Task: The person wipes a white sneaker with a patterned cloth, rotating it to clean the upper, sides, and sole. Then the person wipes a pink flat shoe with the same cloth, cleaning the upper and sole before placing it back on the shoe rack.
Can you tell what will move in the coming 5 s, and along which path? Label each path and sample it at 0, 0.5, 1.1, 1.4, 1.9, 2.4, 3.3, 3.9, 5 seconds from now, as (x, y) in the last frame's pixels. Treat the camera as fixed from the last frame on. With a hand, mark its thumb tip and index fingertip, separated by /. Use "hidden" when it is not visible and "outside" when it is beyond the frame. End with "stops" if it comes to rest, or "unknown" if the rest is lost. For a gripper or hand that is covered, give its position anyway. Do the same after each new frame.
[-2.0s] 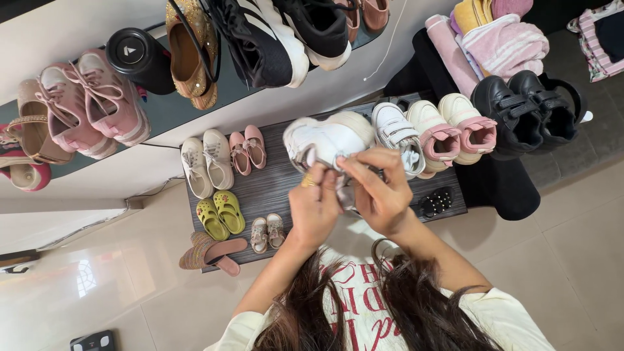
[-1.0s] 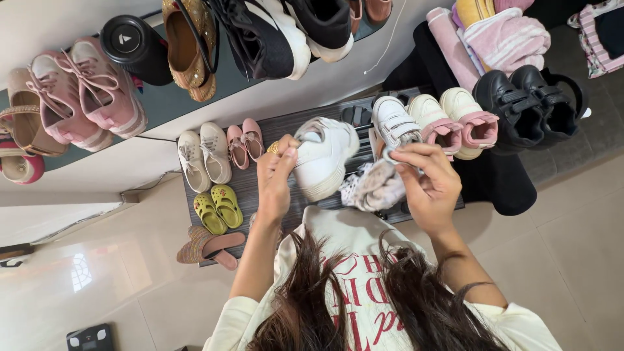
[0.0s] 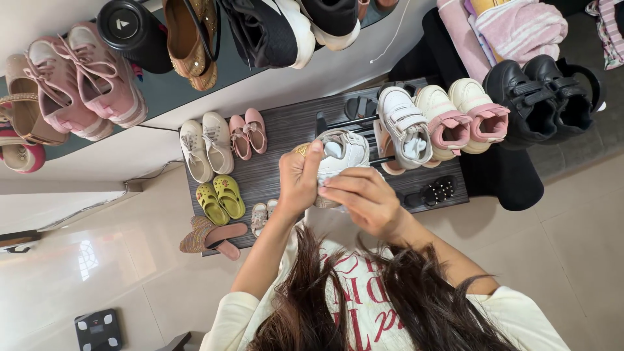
white velcro sneaker: (339, 161) (345, 161) (336, 162) (337, 164) (344, 164) (343, 161) (344, 157) (358, 136) (327, 141)
patterned cloth: (327, 198) (382, 180) (344, 196) (358, 186) (380, 169) (368, 178) (372, 174) (374, 171) (368, 185)
left hand: (316, 146)/(316, 171) (320, 144)/(318, 171) (298, 148)/(313, 163) (304, 155)/(312, 173) (318, 164)/(318, 183) (312, 164)/(316, 180) (310, 155)/(312, 176) (321, 137)/(343, 137) (282, 136)/(312, 146)
right hand: (345, 195)/(329, 188) (341, 202)/(325, 193) (354, 176)/(341, 168) (354, 162)/(347, 151) (362, 153)/(359, 141) (365, 158)/(362, 144) (355, 169)/(345, 159) (412, 128)/(409, 117) (396, 168)/(389, 152)

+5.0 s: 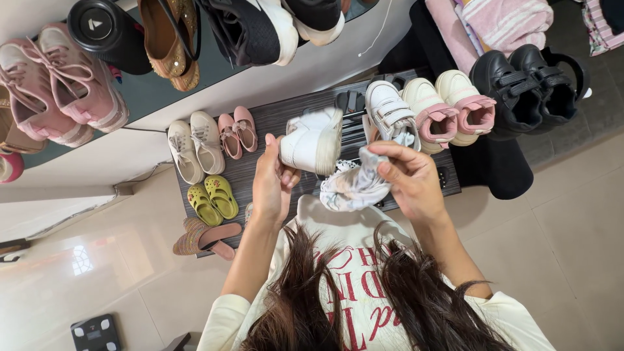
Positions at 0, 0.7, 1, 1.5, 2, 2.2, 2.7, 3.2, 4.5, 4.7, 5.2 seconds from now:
white velcro sneaker: (312, 141) (322, 141) (318, 143) (320, 145) (328, 140) (327, 142) (327, 142) (328, 140) (324, 139) (324, 141) (331, 144)
patterned cloth: (355, 184) (349, 164) (340, 171) (342, 172) (341, 186) (345, 182) (343, 183) (346, 178) (358, 172) stops
left hand: (265, 138)/(297, 147) (300, 186)/(294, 161) (296, 169)/(301, 157) (303, 155)/(309, 169) (313, 153)/(317, 158) (314, 156)/(318, 160) (310, 155)/(315, 160) (313, 155)/(317, 157) (312, 151)/(315, 158) (316, 154)/(319, 155) (325, 159)/(326, 162)
right hand: (382, 166)/(374, 149) (350, 127)/(346, 116) (340, 139)/(339, 125) (343, 146)/(337, 134) (343, 168)/(330, 145) (347, 168)/(334, 156) (352, 172)/(337, 158) (349, 163)/(339, 152) (360, 137)/(353, 123) (343, 124)/(333, 98) (356, 158)/(350, 131)

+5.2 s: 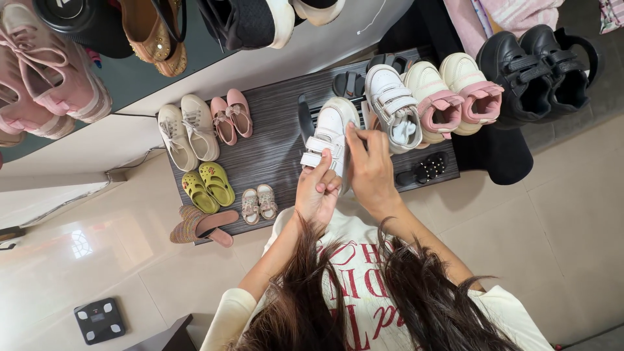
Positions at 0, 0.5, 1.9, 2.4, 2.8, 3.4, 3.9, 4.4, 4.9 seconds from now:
white velcro sneaker: (330, 137) (315, 137) (293, 147) (293, 141) (292, 136) (290, 123) stops
patterned cloth: (360, 172) (361, 175) (340, 167) (341, 164) (340, 163) (340, 157) (338, 158) stops
left hand: (324, 152)/(325, 155) (323, 165)/(324, 162) (314, 166)/(310, 165) (313, 160)/(310, 163) (317, 157)/(313, 152) (310, 148)/(304, 145) (315, 149)/(307, 151) (318, 149)/(310, 153) (323, 152)/(308, 156)
right hand: (356, 152)/(350, 124) (391, 158)/(387, 145) (353, 146)/(352, 136) (352, 142)/(346, 133) (345, 139)/(338, 128) (351, 137)/(344, 127) (349, 138)/(340, 128) (343, 134)/(336, 123) (341, 131)/(336, 121)

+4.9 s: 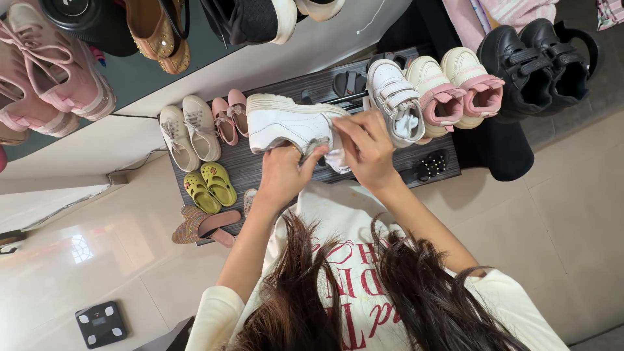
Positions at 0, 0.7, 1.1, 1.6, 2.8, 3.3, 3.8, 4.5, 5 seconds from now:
white velcro sneaker: (294, 125) (306, 124) (306, 125) (269, 129) (279, 136) (280, 135) (291, 141) (295, 146) (289, 142)
patterned cloth: (336, 158) (341, 163) (339, 163) (350, 158) (387, 172) (383, 178) (388, 166) (374, 173) (388, 178)
white velcro sneaker: (396, 100) (396, 100) (396, 100) (396, 100) (391, 120) (394, 120) (402, 101) (397, 100) (392, 118)
left hand: (325, 151)/(310, 154) (334, 154)/(311, 167) (331, 153)/(314, 160) (280, 142)/(285, 140) (286, 149)/(290, 143) (286, 146)/(290, 142) (293, 152)/(298, 148) (305, 165)/(301, 154) (296, 160)/(292, 147)
right hand: (342, 129)/(337, 119) (343, 131)/(339, 120) (349, 139)/(345, 129) (374, 133)/(374, 125) (392, 161)/(398, 167) (394, 160)/(402, 163) (396, 141)/(406, 137) (396, 140)/(407, 129) (395, 157)/(400, 156)

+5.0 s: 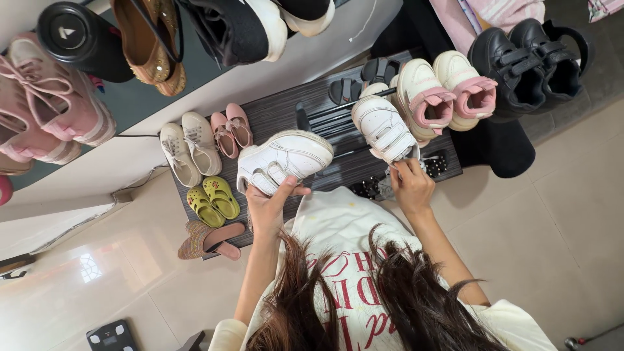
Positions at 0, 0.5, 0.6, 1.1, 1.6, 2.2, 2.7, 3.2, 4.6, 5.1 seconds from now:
white velcro sneaker: (285, 160) (291, 130) (302, 117) (343, 89) (345, 89) (291, 110) (281, 140) (290, 165) (277, 178) (275, 177)
patterned cloth: (386, 187) (383, 187) (387, 185) (385, 181) (386, 182) (381, 181) (391, 182) (359, 186) (344, 167) (337, 155)
white velcro sneaker: (385, 130) (390, 131) (397, 128) (395, 133) (396, 135) (391, 115) stops
left hand: (292, 177)/(288, 165) (325, 155)/(309, 134) (340, 143)/(322, 123) (374, 114)/(360, 100) (375, 114)/(360, 105) (296, 127)/(296, 120) (275, 162)/(280, 153) (301, 183)/(297, 176) (295, 190)/(290, 188) (289, 187)/(282, 185)
right hand: (392, 166)/(397, 165) (397, 168)/(402, 165) (400, 166)/(407, 164) (400, 170)/(402, 166) (399, 173)/(402, 168) (388, 153)/(394, 145) (394, 158)/(411, 149) (393, 171)/(392, 152) (365, 141)/(354, 140) (342, 153)/(355, 121)

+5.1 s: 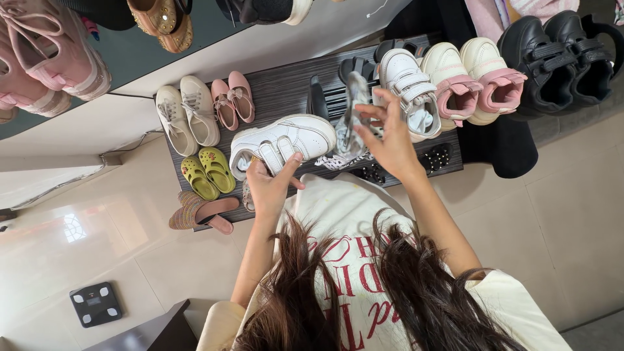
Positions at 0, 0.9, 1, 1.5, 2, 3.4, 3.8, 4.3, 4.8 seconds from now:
white velcro sneaker: (283, 144) (290, 139) (290, 139) (287, 135) (286, 139) (285, 136) (290, 138) (284, 121) (302, 112)
patterned cloth: (351, 127) (353, 151) (348, 154) (338, 169) (343, 150) (355, 161) (358, 170) (356, 162) (355, 159)
left hand: (297, 156)/(289, 154) (308, 147)/(297, 146) (310, 147)/(298, 143) (317, 149)/(292, 169) (311, 149)/(299, 156) (319, 154)/(310, 145) (328, 157)/(320, 145) (290, 137)/(257, 111) (282, 151)/(295, 140)
right hand: (356, 126)/(374, 93) (355, 140)/(353, 128) (350, 144)/(344, 133) (329, 132)/(328, 124) (343, 155)/(334, 144) (360, 148)/(383, 145) (364, 144)/(385, 148) (357, 153)/(373, 146) (389, 135)/(387, 124)

